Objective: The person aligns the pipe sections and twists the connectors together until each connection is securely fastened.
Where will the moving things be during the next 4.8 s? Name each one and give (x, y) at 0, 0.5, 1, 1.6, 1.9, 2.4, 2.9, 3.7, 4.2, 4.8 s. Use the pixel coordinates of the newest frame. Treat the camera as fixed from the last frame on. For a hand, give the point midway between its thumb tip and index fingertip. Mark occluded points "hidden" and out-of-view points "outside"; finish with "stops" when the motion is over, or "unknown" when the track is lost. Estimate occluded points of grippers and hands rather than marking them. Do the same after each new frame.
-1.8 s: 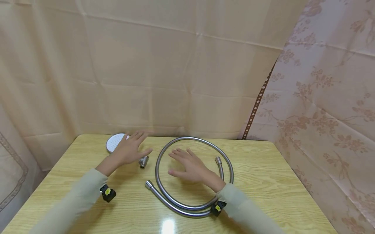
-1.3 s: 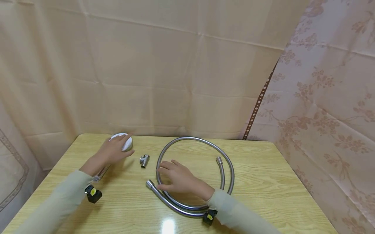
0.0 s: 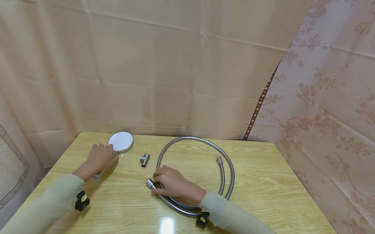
chrome shower head with white face: (119, 146) (119, 146) (120, 146) (121, 146) (121, 146) (121, 137) (139, 121) (153, 99) stops
coiled metal shower hose: (177, 210) (177, 210) (176, 211) (176, 207) (177, 207) (177, 204) (175, 200) (176, 189) (174, 192) (172, 189)
left hand: (114, 154) (114, 159) (114, 160) (116, 159) (115, 159) (118, 153) (138, 138) (156, 119) stops
right hand: (154, 188) (153, 189) (150, 191) (149, 184) (149, 182) (152, 176) (153, 162) (164, 147) (164, 153) (162, 152)

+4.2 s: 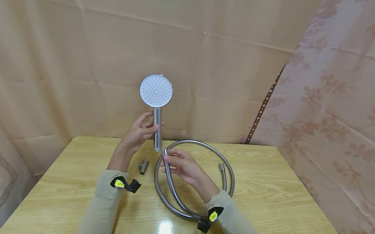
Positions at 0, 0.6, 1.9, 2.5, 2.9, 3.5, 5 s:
coiled metal shower hose: (178, 200) (175, 197) (177, 198) (176, 196) (184, 199) stops

